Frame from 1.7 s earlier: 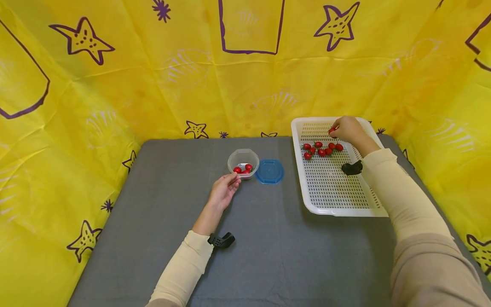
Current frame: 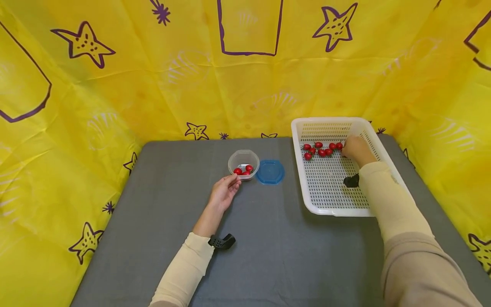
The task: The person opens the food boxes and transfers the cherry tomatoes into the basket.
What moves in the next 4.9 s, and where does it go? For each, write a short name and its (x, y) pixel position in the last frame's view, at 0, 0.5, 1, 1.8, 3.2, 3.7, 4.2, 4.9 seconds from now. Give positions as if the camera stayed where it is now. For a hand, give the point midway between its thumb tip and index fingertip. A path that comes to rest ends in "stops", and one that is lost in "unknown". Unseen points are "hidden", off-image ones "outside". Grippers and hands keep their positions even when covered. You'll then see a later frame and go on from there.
right hand: (345, 152) (346, 152) (343, 147) (301, 124) (241, 154) (233, 168) stops

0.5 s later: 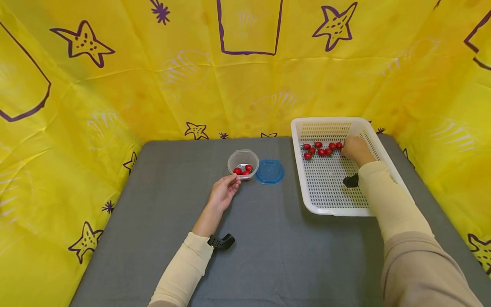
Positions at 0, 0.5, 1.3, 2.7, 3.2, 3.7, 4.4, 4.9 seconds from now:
right hand: (346, 152) (343, 147) (301, 123) (241, 154) (232, 168) stops

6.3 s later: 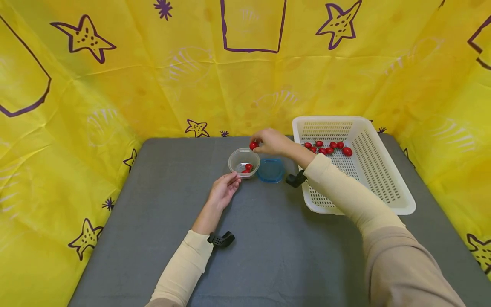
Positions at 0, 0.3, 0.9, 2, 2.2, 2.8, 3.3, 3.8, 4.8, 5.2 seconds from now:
red cherry tomato: (254, 145) (266, 136) (299, 123) (335, 142) (337, 145) (334, 151) stops
right hand: (250, 148) (263, 138) (296, 125) (334, 143) (337, 148) (336, 155) (331, 144) (315, 133) (266, 136) (257, 143)

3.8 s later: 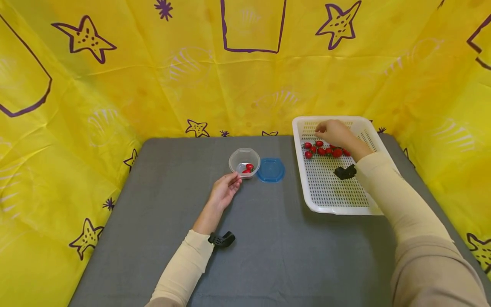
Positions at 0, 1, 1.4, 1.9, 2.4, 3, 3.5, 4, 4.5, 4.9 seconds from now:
red cherry tomato: (249, 166) (249, 166) (249, 166) (249, 166) (249, 166) hidden hidden hidden (246, 157) (250, 150)
right hand: (315, 133) (266, 136) (257, 143) (247, 152) (242, 161) (243, 167) (242, 167) (242, 167) (243, 159) (247, 152)

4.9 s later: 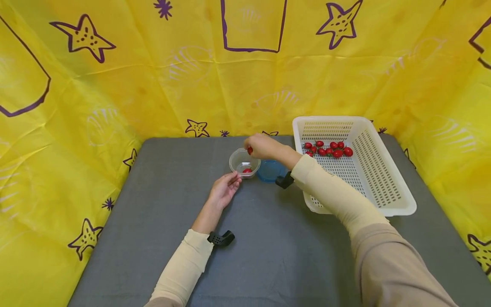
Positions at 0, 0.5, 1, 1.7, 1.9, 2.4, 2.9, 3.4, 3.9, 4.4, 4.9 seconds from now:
red cherry tomato: (250, 150) (267, 136) (295, 129) (316, 149) (316, 154) (317, 156) stops
right hand: (247, 152) (263, 139) (292, 130) (317, 152) (317, 156) (315, 157) (310, 136) (286, 132) (260, 143) (241, 164) (240, 172)

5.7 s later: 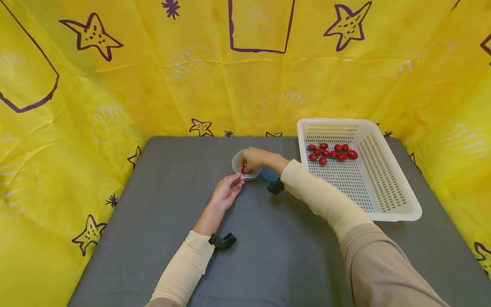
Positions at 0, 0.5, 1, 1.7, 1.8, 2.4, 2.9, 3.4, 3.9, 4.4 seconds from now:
red cherry tomato: (244, 169) (245, 158) (254, 146) (286, 138) (292, 138) (317, 143) (331, 149) (332, 153) (331, 156) (331, 160)
right hand: (241, 171) (242, 160) (251, 149) (284, 140) (289, 139) (317, 143) (328, 149) (331, 153) (331, 158) (329, 160)

